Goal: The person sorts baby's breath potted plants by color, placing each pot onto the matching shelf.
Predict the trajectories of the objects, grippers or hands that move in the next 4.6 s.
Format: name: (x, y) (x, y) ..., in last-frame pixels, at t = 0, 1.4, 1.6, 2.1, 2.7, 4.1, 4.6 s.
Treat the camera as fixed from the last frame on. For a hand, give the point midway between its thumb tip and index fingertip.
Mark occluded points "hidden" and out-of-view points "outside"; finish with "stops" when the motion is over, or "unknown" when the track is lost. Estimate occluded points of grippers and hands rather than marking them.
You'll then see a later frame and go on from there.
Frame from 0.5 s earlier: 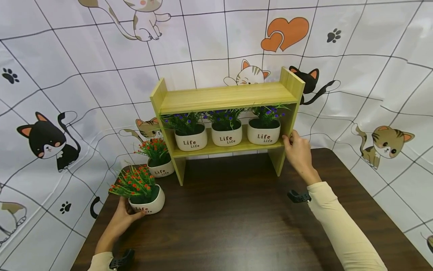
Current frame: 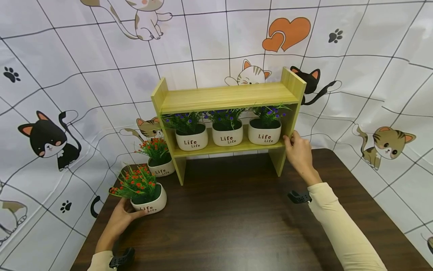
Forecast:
white pot of orange flowers: (147, 196) (155, 174) (156, 169) (163, 154) (176, 131) (242, 79) (252, 76)
left hand: (139, 198) (144, 177) (146, 171) (156, 158) (169, 137) (230, 85) (242, 82)

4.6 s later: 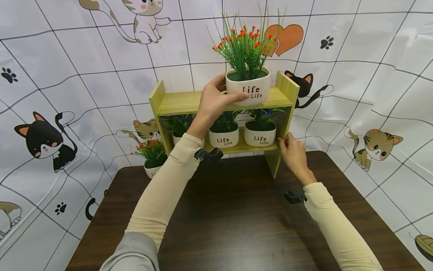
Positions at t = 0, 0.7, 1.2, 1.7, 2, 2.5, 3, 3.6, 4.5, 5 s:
left hand: (238, 85) (237, 84) (235, 85) (230, 81) (221, 82) (190, 92) (155, 114) (136, 141) (142, 164) (146, 164)

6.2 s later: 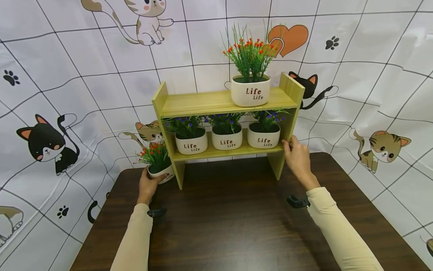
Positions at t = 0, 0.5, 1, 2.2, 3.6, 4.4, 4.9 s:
white pot of orange flowers: (160, 168) (159, 168) (154, 164) (139, 148) (146, 126) (173, 102) (184, 89)
left hand: (155, 168) (155, 168) (150, 163) (134, 150) (138, 130) (164, 106) (174, 94)

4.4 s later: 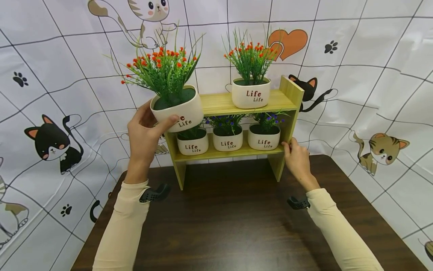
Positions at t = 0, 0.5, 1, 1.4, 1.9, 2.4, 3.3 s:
white pot of orange flowers: (175, 103) (186, 91) (195, 84) (199, 83) (201, 90) stops
left hand: (166, 108) (177, 96) (184, 88) (189, 85) (192, 91) (193, 92) (185, 94)

